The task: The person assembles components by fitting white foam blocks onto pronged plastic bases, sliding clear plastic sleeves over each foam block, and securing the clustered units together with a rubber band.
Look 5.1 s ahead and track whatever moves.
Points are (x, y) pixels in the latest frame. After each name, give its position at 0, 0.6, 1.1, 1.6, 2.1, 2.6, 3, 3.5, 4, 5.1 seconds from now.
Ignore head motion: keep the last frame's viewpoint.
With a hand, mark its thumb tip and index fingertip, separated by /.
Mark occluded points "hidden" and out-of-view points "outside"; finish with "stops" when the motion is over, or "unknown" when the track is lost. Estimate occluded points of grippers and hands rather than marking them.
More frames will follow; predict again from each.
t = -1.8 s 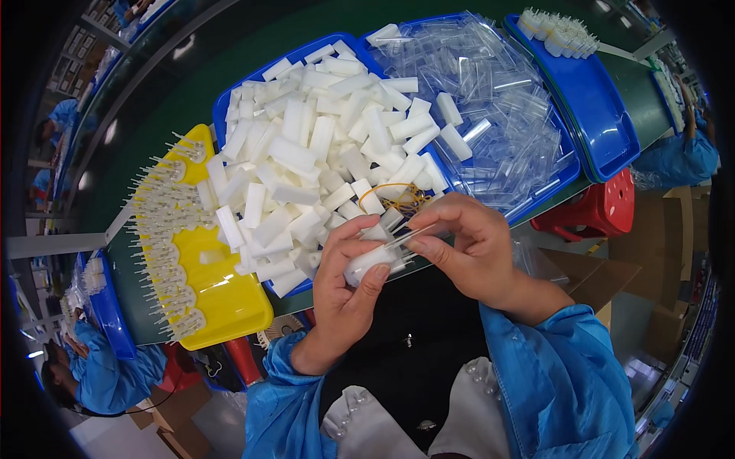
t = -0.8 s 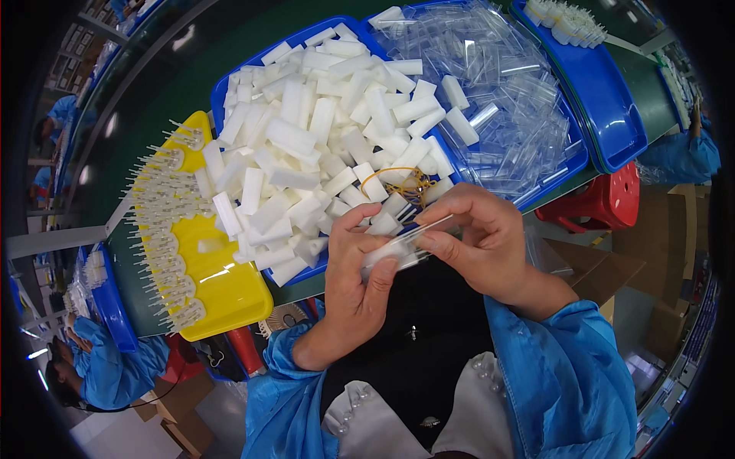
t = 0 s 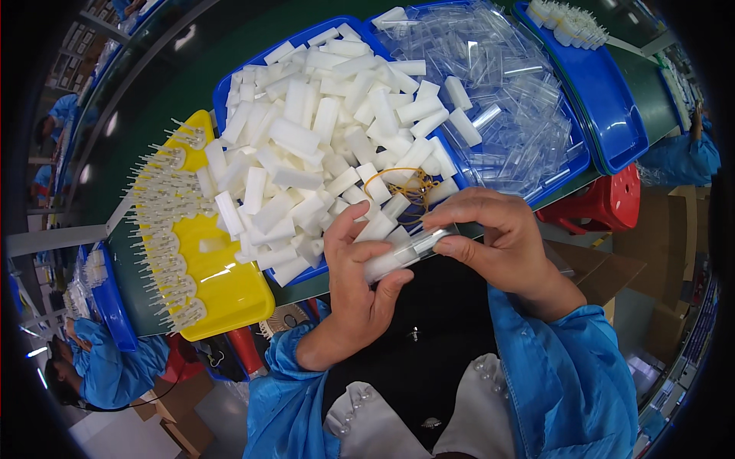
clear plastic sleeve: (418, 244) (400, 274) (407, 270) hidden hidden hidden hidden hidden hidden hidden
clear plastic sleeve: hidden hidden hidden hidden hidden (471, 172) (444, 203) (421, 222) (400, 238) (421, 240)
left hand: (414, 269)/(384, 237) (443, 338)/(322, 250) (410, 282)/(400, 250) (396, 268)/(390, 249) (399, 270)/(392, 252) (397, 267)/(392, 246) (394, 262)/(391, 241) (400, 260)/(392, 237) (397, 250)/(389, 236) (411, 262)/(393, 239)
right hand: (436, 247)/(431, 220) (416, 282)/(417, 261) (423, 283)/(426, 259) (494, 142)/(491, 120) (485, 111)/(475, 110) (478, 182)/(478, 168) (452, 220)/(439, 179) (434, 229)/(421, 185) (431, 236)/(423, 203) (434, 244)/(430, 220)

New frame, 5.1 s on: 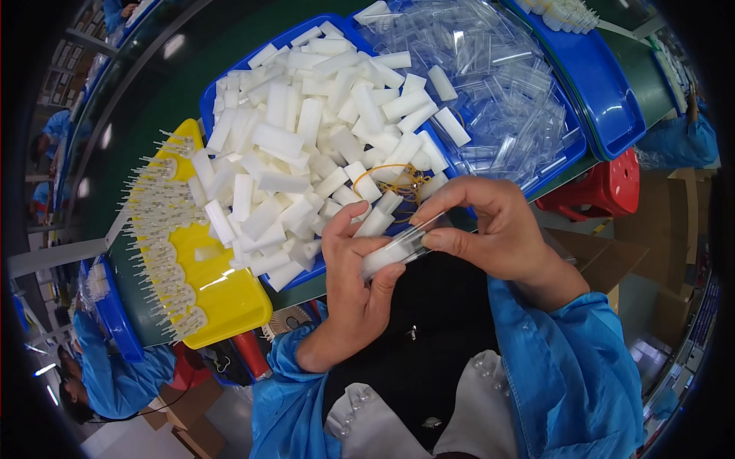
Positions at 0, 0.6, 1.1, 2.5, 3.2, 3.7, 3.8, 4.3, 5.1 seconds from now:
clear plastic sleeve: (413, 239) (398, 276) hidden hidden hidden hidden hidden hidden hidden
clear plastic sleeve: hidden hidden hidden (448, 191) (398, 234) (399, 236) (406, 226) (415, 236) (398, 280)
left hand: (405, 261)/(386, 239) (403, 361)/(328, 251) (402, 276)/(391, 246) (387, 260)/(380, 238) (388, 255)/(375, 235) (386, 255)/(380, 240) (393, 256)/(383, 241) (400, 258)/(387, 240) (396, 373)/(314, 251)
right hand: (427, 242)/(422, 217) (411, 287)/(408, 263) (415, 291)/(417, 283) (429, 205)/(429, 174) (421, 219)/(400, 191) (420, 232)/(410, 205) (421, 224)/(408, 197) (426, 236)/(424, 209) (419, 291)/(416, 268)

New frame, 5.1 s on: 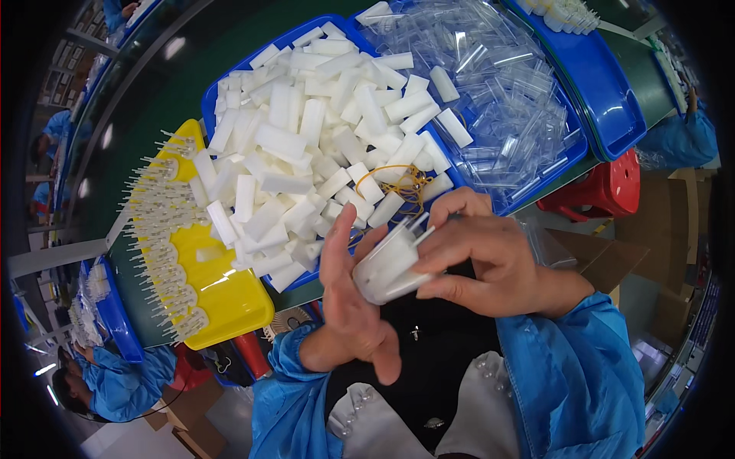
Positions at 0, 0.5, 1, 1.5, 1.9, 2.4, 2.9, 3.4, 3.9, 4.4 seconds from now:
pronged base with white foam blocks: (388, 264) (389, 263) (389, 249) (380, 244) stops
clear plastic sleeve: hidden hidden hidden (454, 136) (442, 204) (417, 221) (394, 246) (394, 241) (401, 239) (411, 232)
left hand: (399, 376)/(317, 254) (406, 275)/(395, 249) (395, 268)/(390, 239) (392, 263)/(381, 236) (396, 260)/(388, 234) (396, 257)/(384, 233) (385, 256)/(385, 239) (379, 245)/(380, 238) (382, 247)/(382, 237) (395, 257)/(385, 235)
right hand: (422, 294)/(419, 271) (417, 296)/(419, 281) (477, 59)/(460, 53) (471, 149)/(471, 130) (441, 222)/(428, 161) (415, 235)/(406, 193) (420, 252)/(412, 217) (419, 243)/(407, 209) (414, 245)/(407, 218) (430, 243)/(423, 209)

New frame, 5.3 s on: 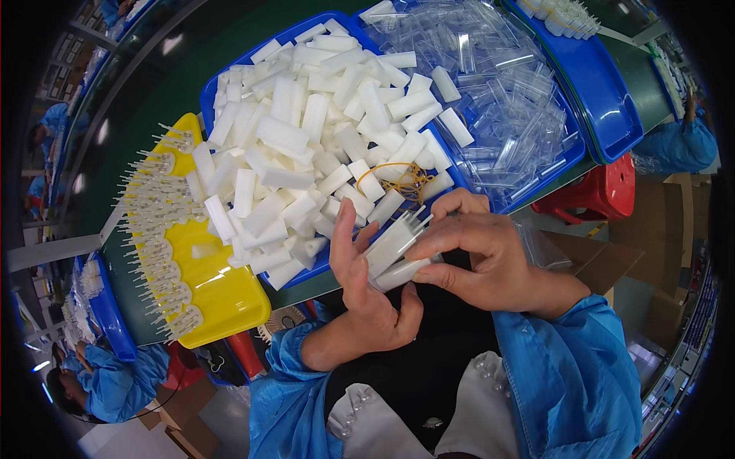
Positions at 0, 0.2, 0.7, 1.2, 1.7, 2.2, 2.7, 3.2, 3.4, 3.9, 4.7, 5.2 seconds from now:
pronged base with white foam blocks: (393, 252) (396, 262) (410, 277) (391, 283) (356, 268) (337, 300) (348, 317) (356, 281) (357, 275) (353, 296) (355, 260) (402, 258)
large orange rubber band: (382, 177) (382, 177) (382, 177) (382, 177) (355, 167) (394, 243) (455, 85) hidden hidden hidden hidden hidden
yellow rubber band: hidden hidden hidden hidden hidden hidden hidden hidden hidden (392, 264) (411, 300) (409, 266)
left hand: (403, 278)/(358, 245) (424, 311)/(316, 280) (382, 289)/(404, 227) (414, 327)/(420, 273) (400, 289)/(384, 253) (370, 332)/(357, 290) (395, 331)/(377, 302) (401, 301)/(380, 268) (400, 289)/(380, 257) (386, 339)/(378, 308) (406, 272)/(293, 178) (420, 257)/(352, 208)
right hand: (418, 281)/(416, 257) (428, 293)/(428, 276) (432, 303)/(440, 284) (401, 223)/(382, 181) (386, 172)/(394, 163) (402, 230)/(407, 230) (432, 64)/(437, 76) (389, 167)/(377, 165) (390, 194)/(387, 192) (411, 254)/(413, 245) (486, 329)/(461, 335) (418, 292)/(390, 228)

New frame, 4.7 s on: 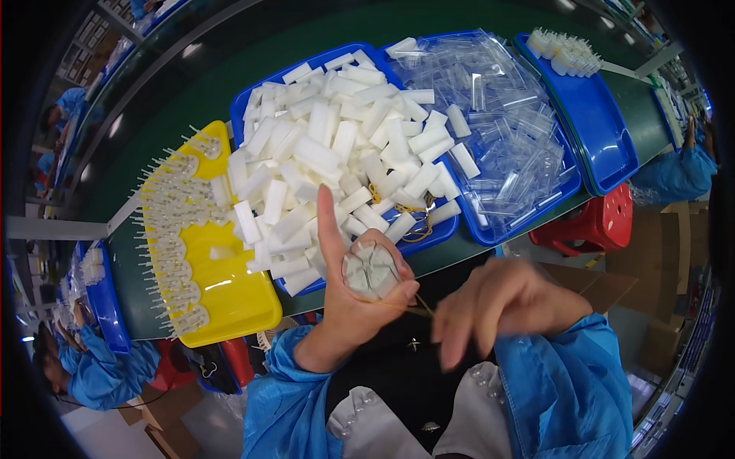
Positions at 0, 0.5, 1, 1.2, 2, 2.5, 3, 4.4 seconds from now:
pronged base with white foam blocks: (371, 271) (414, 272) (425, 255) (427, 257) (582, 136) (560, 58) hidden hidden
yellow rubber band: (421, 308) (421, 279) (419, 253) (416, 251) (569, 130) hidden hidden hidden
left hand: (416, 285)/(319, 192) (427, 276)/(377, 222) (425, 282)/(378, 195) (432, 293)/(391, 195) (429, 336)/(437, 239) (332, 364)/(335, 311) (240, 299)/(230, 282) (193, 223)/(192, 209)
right hand: (488, 334)/(465, 339) (425, 304)/(405, 244) (448, 287)/(446, 232) (436, 292)/(436, 243) (568, 151)/(588, 123) (547, 61)/(561, 50) (561, 58)/(573, 44) (391, 225)/(395, 204)

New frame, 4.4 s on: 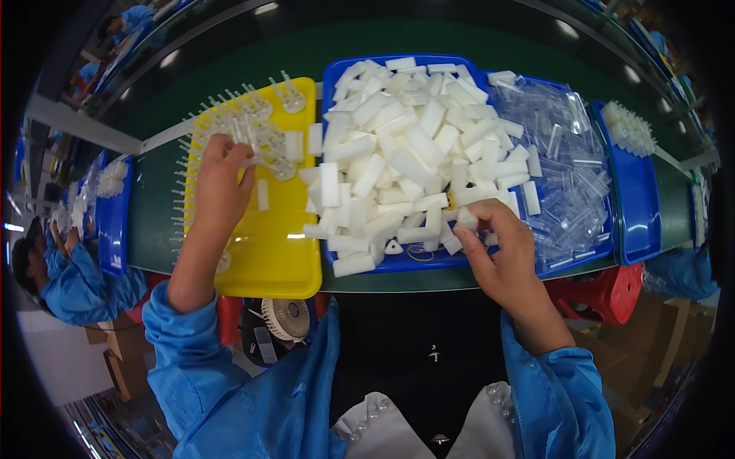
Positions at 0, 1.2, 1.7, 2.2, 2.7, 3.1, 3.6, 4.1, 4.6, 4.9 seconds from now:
white pronged plastic base: hidden (401, 299) (406, 296) (409, 302) (418, 308) (416, 312) (404, 325) (399, 319) (413, 319) (412, 317)
pair of white foam blocks: (466, 219) (471, 247) (469, 267) (461, 286) (444, 300) (443, 310) (431, 319) (424, 305) (437, 306) (437, 304)
pair of white foam blocks: hidden hidden hidden hidden hidden hidden hidden (455, 228) (455, 246) (463, 248)
left hand: (248, 168)/(252, 154) (387, 307)/(383, 280) (393, 298)/(394, 273) (400, 306)/(399, 282) (411, 313)/(408, 288) (410, 316)/(411, 294) (396, 331)/(396, 314) (397, 329)/(393, 317) (407, 328)/(407, 315) (408, 328)/(408, 315)
right hand: (457, 233)/(468, 216) (486, 260)/(491, 247) (493, 281)/(492, 266) (483, 294)/(487, 289) (455, 310)/(469, 301) (441, 332)/(460, 324) (447, 307)/(458, 289) (448, 241)/(461, 216) (470, 254)/(473, 243) (477, 254)/(476, 240)

